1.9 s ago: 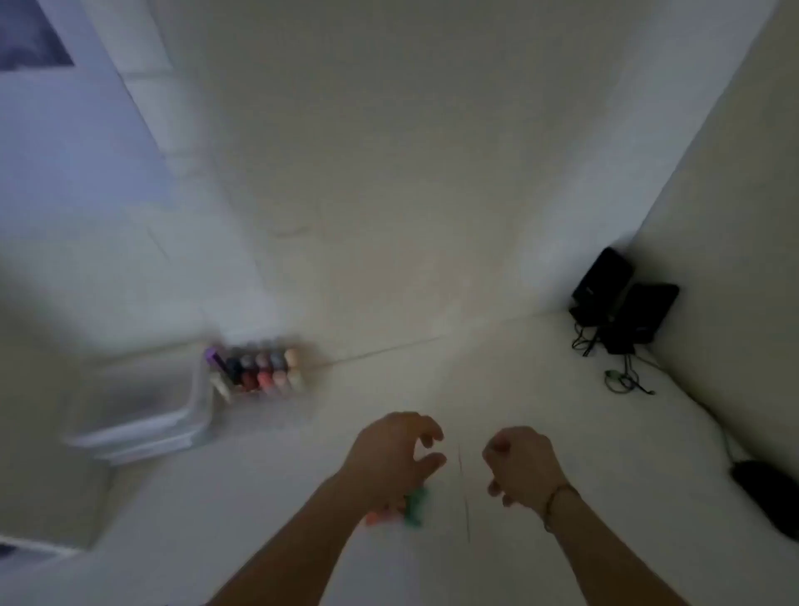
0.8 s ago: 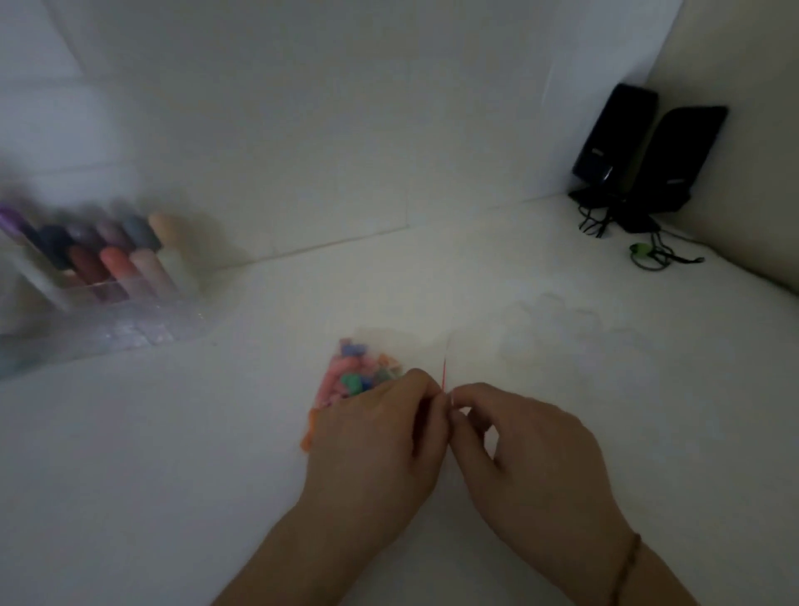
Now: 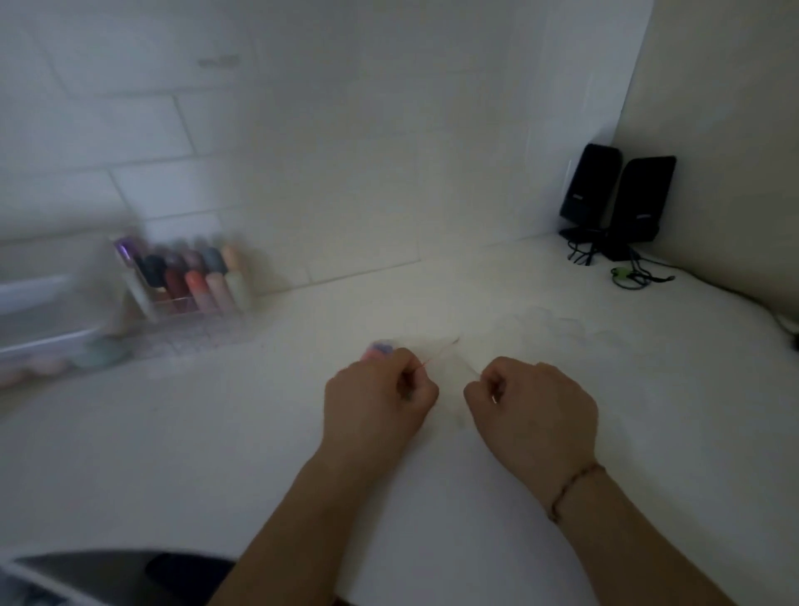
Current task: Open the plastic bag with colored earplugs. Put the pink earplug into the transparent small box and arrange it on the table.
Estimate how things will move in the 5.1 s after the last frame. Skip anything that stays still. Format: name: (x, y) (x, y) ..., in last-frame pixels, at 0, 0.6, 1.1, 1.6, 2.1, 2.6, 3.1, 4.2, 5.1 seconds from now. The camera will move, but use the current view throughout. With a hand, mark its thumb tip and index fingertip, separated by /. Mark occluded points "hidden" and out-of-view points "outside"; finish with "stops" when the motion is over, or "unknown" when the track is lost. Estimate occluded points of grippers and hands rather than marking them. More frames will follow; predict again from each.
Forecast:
clear zip bag of colored earplugs: (390, 352) (421, 408) (414, 395) (414, 396) (408, 379) (422, 363) (417, 361) (448, 378) (456, 380)
left hand: (425, 373)/(411, 397) (447, 365)/(432, 382) (386, 341)/(390, 353) (401, 348)/(411, 350) (374, 326)/(377, 305) (372, 301)/(354, 236) (375, 293)/(366, 246) (458, 335)/(457, 288) (461, 396)/(484, 384)
right hand: (477, 371)/(490, 393) (481, 360)/(483, 366) (491, 368)/(494, 368) (494, 353)/(489, 355) (492, 350)/(488, 338) (498, 334)/(492, 323) (498, 335)/(489, 325) (565, 306)/(564, 290) (581, 423)/(573, 392)

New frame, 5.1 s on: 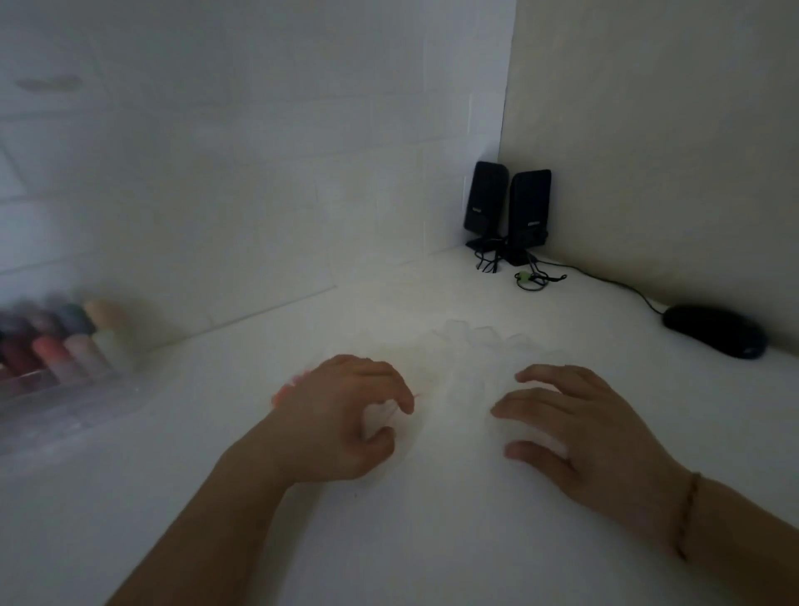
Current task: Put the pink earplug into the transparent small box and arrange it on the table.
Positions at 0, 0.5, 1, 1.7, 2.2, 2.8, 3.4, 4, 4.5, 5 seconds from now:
clear zip bag of colored earplugs: (378, 419) (367, 407) (370, 408) (319, 407) stops
small transparent hinged box: hidden hidden (489, 346) (442, 349) (442, 349) (446, 348) (450, 348) (452, 353) (454, 341) (444, 356)
left hand: (389, 432)/(410, 414) (359, 421)/(378, 414) (383, 418)/(398, 405) (433, 339)/(444, 335) (442, 340)/(458, 341) (423, 322)/(462, 332) (451, 353)/(448, 334) (459, 351)/(468, 335) (445, 337)/(466, 332) (459, 350)/(453, 346)
right hand: (507, 436)/(497, 404) (394, 367)/(390, 344) (475, 354)/(470, 332) (445, 356)/(441, 324) (449, 359)/(445, 338) (454, 359)/(455, 327) (446, 362)/(459, 320) (446, 367)/(449, 331) (465, 352)/(464, 320) (463, 356)/(458, 341)

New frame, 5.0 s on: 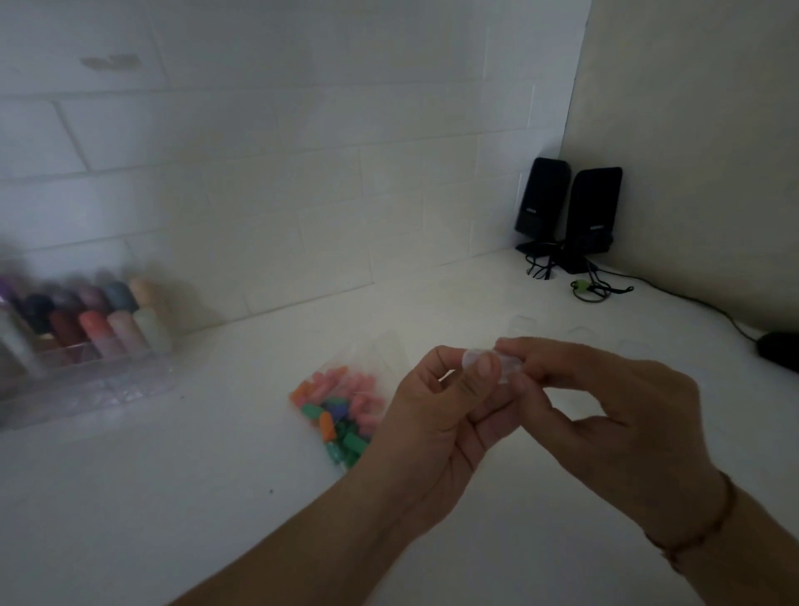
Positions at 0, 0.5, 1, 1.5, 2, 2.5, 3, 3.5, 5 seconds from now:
clear zip bag of colored earplugs: (342, 412) (342, 412) (342, 412) (355, 439) (324, 395) (324, 395) (324, 395) (360, 432) (359, 438)
small transparent hinged box: (492, 366) (514, 379) (326, 303) (351, 319) (360, 314) (471, 362) (462, 363) (336, 311) (352, 316)
pink foam earplug: hidden hidden hidden hidden (450, 412) (470, 364) (448, 372) (333, 323) (350, 327)
left hand: (514, 361)/(502, 355) (539, 417)/(520, 372) (346, 288)/(348, 282) (350, 301)/(374, 304) (355, 294)/(385, 300) (468, 340)/(500, 349) (452, 330)/(486, 331) (314, 277)/(352, 285) (334, 285)/(374, 293)
right hand: (515, 369)/(509, 350) (534, 347)/(520, 342) (429, 493)/(422, 482) (373, 482)/(372, 410) (436, 417)/(436, 415) (460, 365)/(474, 358) (458, 374)/(458, 358) (404, 491)/(385, 454) (378, 489)/(367, 433)

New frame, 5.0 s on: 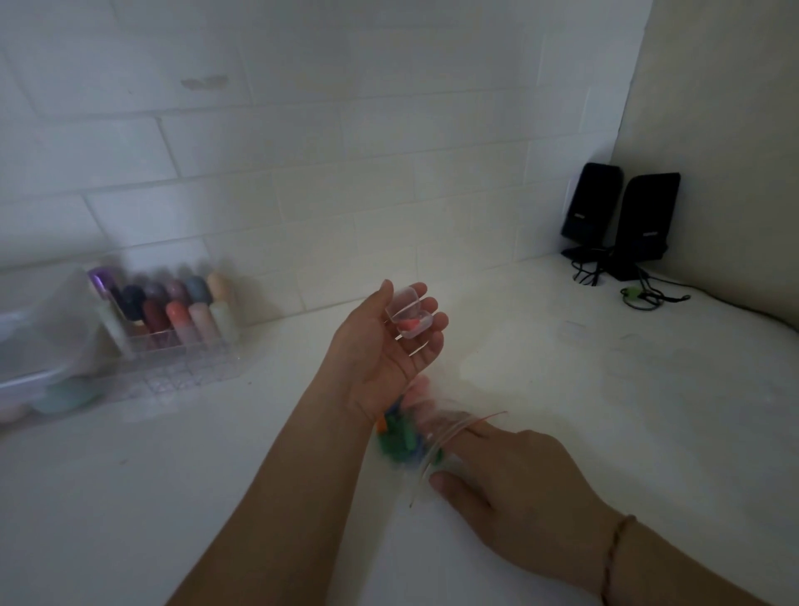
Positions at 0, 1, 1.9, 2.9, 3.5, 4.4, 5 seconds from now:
clear zip bag of colored earplugs: (418, 429) (385, 386) stops
small transparent hinged box: (409, 315) (504, 374) (518, 378) (533, 372) (531, 378) hidden hidden
small transparent hinged box: hidden hidden hidden hidden (628, 359) (532, 362) (548, 350)
pink foam earplug: (407, 325) hidden (509, 386) (526, 370) hidden hidden hidden
pink foam earplug: hidden (542, 375) (527, 384) (537, 372) hidden hidden hidden
left hand: (394, 285)/(430, 294) (518, 389)/(537, 348) (511, 378)/(544, 354) (545, 392)/(538, 345) (536, 368)/(522, 354) (523, 353)/(548, 354) (521, 347)/(570, 349)
right hand: (436, 477)/(422, 425) (541, 371)/(540, 347) (541, 386)/(534, 392) (538, 362)/(549, 360) (605, 364)/(612, 338) (556, 369)/(543, 335) (574, 362)/(567, 327)

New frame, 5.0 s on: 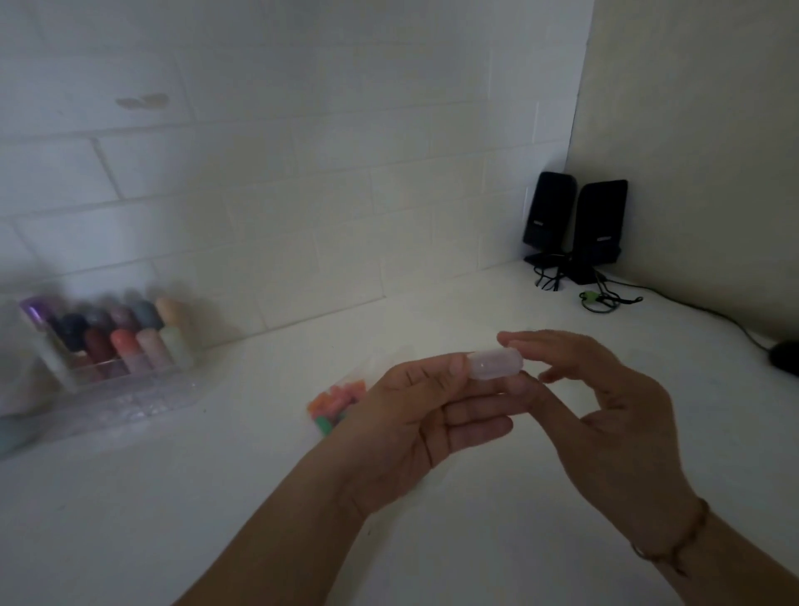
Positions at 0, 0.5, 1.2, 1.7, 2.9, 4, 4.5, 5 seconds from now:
clear zip bag of colored earplugs: (337, 406) (337, 406) (337, 406) (365, 440) (381, 445) (386, 465) stops
small transparent hinged box: (494, 364) (485, 372) (475, 397) (309, 330) (353, 355) (477, 372) (359, 328) (344, 342)
pink foam earplug: hidden hidden hidden hidden hidden (471, 404) (360, 343) (348, 352)
left hand: (467, 362)/(515, 361) (482, 362)/(515, 363) (474, 404)/(514, 405) (321, 319)/(327, 346) (356, 378)/(364, 371) (475, 338)/(525, 396) (334, 285)/(387, 314) (321, 306)/(365, 332)
right hand: (518, 375)/(511, 340) (514, 379)/(512, 379) (521, 382)/(505, 365) (412, 523)/(385, 456) (414, 477)/(396, 448) (460, 411)/(456, 398) (475, 479)/(484, 503) (461, 492)/(433, 477)

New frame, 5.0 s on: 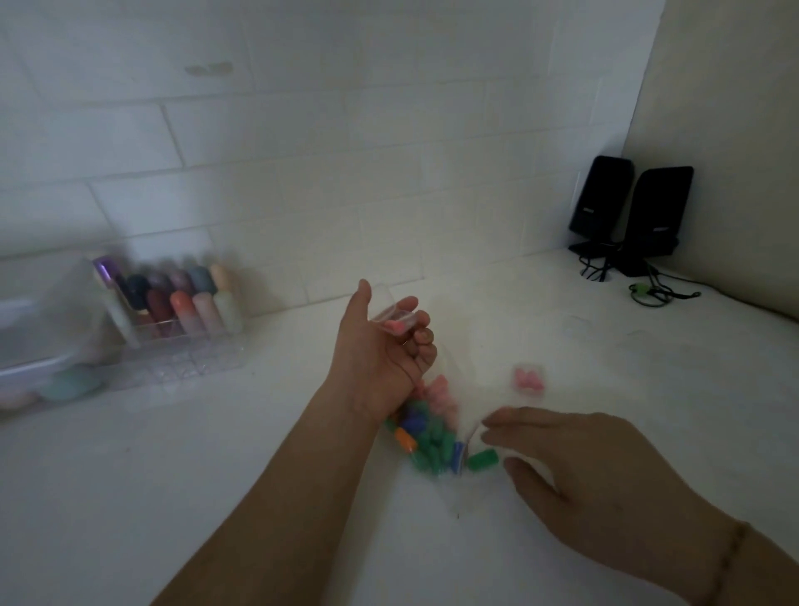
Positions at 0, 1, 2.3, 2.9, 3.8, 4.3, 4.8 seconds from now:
clear zip bag of colored earplugs: (433, 431) (446, 430) (402, 394) stops
small transparent hinged box: (393, 316) (406, 318) (543, 362) (543, 369) (567, 385) (563, 382) (570, 381)
pink foam earplug: (396, 326) (408, 331) (514, 383) (519, 374) hidden hidden (564, 382)
pink foam earplug: hidden hidden (542, 374) (532, 373) hidden hidden (575, 381)
left hand: (372, 279)/(413, 308) (389, 282)/(428, 313) (522, 310)/(582, 365) (544, 390)/(521, 293) (575, 431)/(554, 379) (578, 441)/(550, 385) (538, 347)/(533, 359)
right hand: (510, 468)/(479, 452) (482, 460)/(474, 431) (535, 384)/(536, 382) (565, 351)/(546, 356) (561, 362)/(577, 369) (547, 373)/(552, 371) (596, 381)/(604, 348)

